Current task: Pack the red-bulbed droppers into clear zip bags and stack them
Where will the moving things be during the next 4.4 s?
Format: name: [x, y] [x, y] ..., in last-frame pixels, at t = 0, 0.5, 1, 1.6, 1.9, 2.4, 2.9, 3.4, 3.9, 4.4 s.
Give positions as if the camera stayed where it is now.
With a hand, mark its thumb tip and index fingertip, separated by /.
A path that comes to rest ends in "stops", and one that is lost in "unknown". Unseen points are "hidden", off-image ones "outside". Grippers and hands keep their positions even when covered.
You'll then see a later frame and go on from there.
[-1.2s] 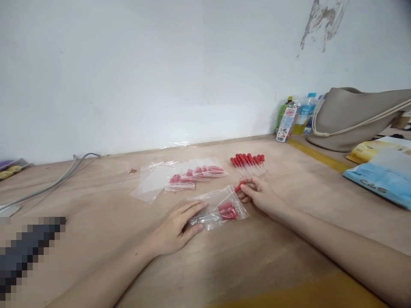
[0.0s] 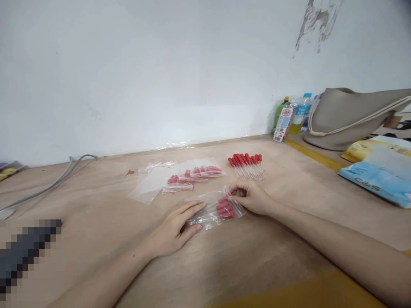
clear zip bag: [215, 208] [215, 207] [215, 207] [215, 208] [215, 208] [214, 208] [215, 209] [216, 209] [234, 157] [214, 165]
red-bulbed dropper: hidden hidden hidden [247, 175] [240, 178] [225, 193] [215, 198] hidden hidden hidden
left hand: [199, 225]/[206, 205] [200, 226]/[209, 208] [199, 227]/[209, 208] [199, 227]/[208, 208] [200, 227]/[209, 208] [199, 226]/[208, 206] [199, 226]/[208, 206] [199, 227]/[208, 207] [156, 186]/[156, 179] [152, 190]/[153, 189]
right hand: [230, 198]/[228, 198] [239, 172]/[239, 174] [234, 163]/[236, 165] [241, 173]/[254, 159] [241, 174]/[248, 170] [228, 195]/[231, 191] [222, 192]/[227, 193] [222, 197]/[223, 198] [247, 152]/[245, 151] [230, 171]/[234, 174]

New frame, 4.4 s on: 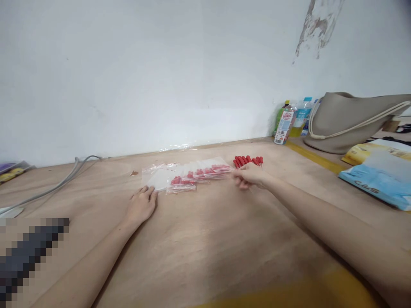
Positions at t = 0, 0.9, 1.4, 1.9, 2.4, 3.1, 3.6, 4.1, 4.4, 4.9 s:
clear zip bag: [154, 184] [220, 213] [216, 207] stops
red-bulbed dropper: hidden hidden [244, 178] [243, 182] [233, 196] [223, 208] [219, 211] stops
left hand: [156, 191]/[156, 189] [201, 230]/[208, 209] [200, 224]/[207, 208] [200, 227]/[208, 208] [200, 226]/[208, 206] [201, 226]/[209, 207] [200, 226]/[209, 209] [200, 226]/[208, 207] [200, 227]/[209, 212] [199, 227]/[209, 212]

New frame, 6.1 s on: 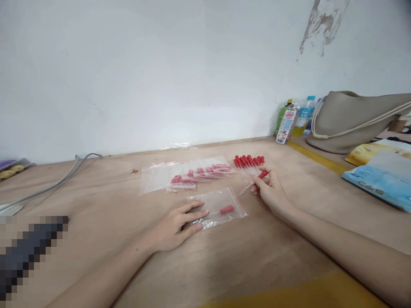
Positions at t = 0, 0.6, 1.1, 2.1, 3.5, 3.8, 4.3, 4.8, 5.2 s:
red-bulbed dropper: [254, 181] [243, 190] [234, 197] [218, 211] stops
red-bulbed dropper: hidden hidden hidden hidden [245, 182] [245, 188] [232, 199] [217, 208] [217, 208]
left hand: [199, 226]/[209, 212] [200, 226]/[209, 207] [200, 226]/[208, 205] [199, 225]/[207, 206] [200, 227]/[207, 211] [200, 226]/[207, 211] [199, 225]/[205, 204] [200, 226]/[207, 207] [200, 225]/[208, 208]
right hand: [253, 175]/[259, 169] [244, 184]/[245, 181] [241, 197]/[238, 194] [241, 182]/[241, 182] [240, 181]/[249, 172] [241, 184]/[249, 178] [239, 199]/[236, 199] [233, 195]/[229, 193] [240, 170]/[240, 172]

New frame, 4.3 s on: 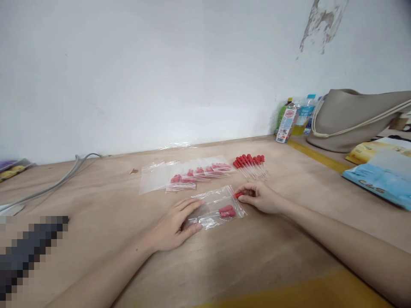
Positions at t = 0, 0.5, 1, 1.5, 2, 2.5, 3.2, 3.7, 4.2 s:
red-bulbed dropper: [232, 198] [217, 207] stops
red-bulbed dropper: hidden hidden hidden [246, 168] [248, 178] [224, 197] [216, 204] stops
right hand: [239, 199]/[235, 198] [233, 194]/[229, 193] [240, 170]/[240, 171] [241, 170]/[246, 175] [242, 177]/[251, 165] [233, 195]/[233, 190] [233, 191]/[231, 183] [239, 170]/[242, 172] [241, 170]/[244, 166]

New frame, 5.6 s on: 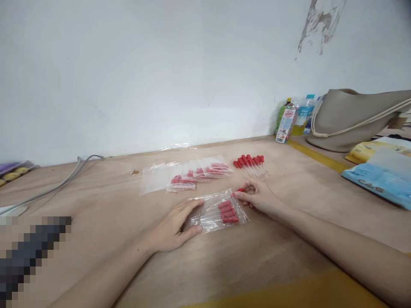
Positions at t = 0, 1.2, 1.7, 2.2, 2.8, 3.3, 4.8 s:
clear zip bag: [218, 211] [222, 206] [230, 159] [224, 165] stops
clear zip bag: [155, 180] [155, 180] [156, 178] [145, 214] [222, 214] [222, 213] [217, 208]
red-bulbed dropper: [235, 194] [220, 197] hidden hidden hidden hidden hidden
left hand: [200, 228]/[204, 203] [195, 216]/[201, 197] [168, 189]/[161, 180] [176, 216]/[169, 222] [211, 237]/[214, 239] [205, 232]/[218, 224] [205, 230]/[212, 209]
right hand: [234, 193]/[242, 191] [233, 194]/[233, 196] [241, 158]/[240, 155] [237, 172]/[242, 177] [242, 175]/[245, 176] unknown

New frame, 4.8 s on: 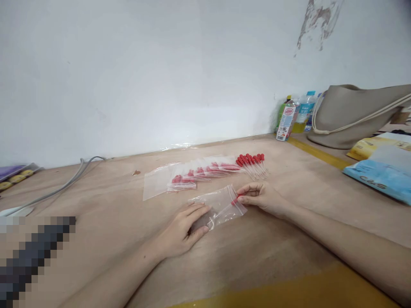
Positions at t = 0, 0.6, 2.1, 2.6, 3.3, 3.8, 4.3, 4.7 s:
clear zip bag: [225, 164] [225, 164] [225, 164] [216, 166] stops
red-bulbed dropper: [229, 205] [229, 207] [223, 215] stops
red-bulbed dropper: hidden hidden hidden hidden hidden [245, 162] [249, 184] [248, 186]
right hand: [239, 199]/[239, 195] [235, 199]/[238, 204] [243, 176]/[238, 168] [225, 179]/[214, 165] [242, 166]/[246, 167] [239, 160]/[243, 160] [244, 180]/[254, 172] [247, 182]/[254, 178]

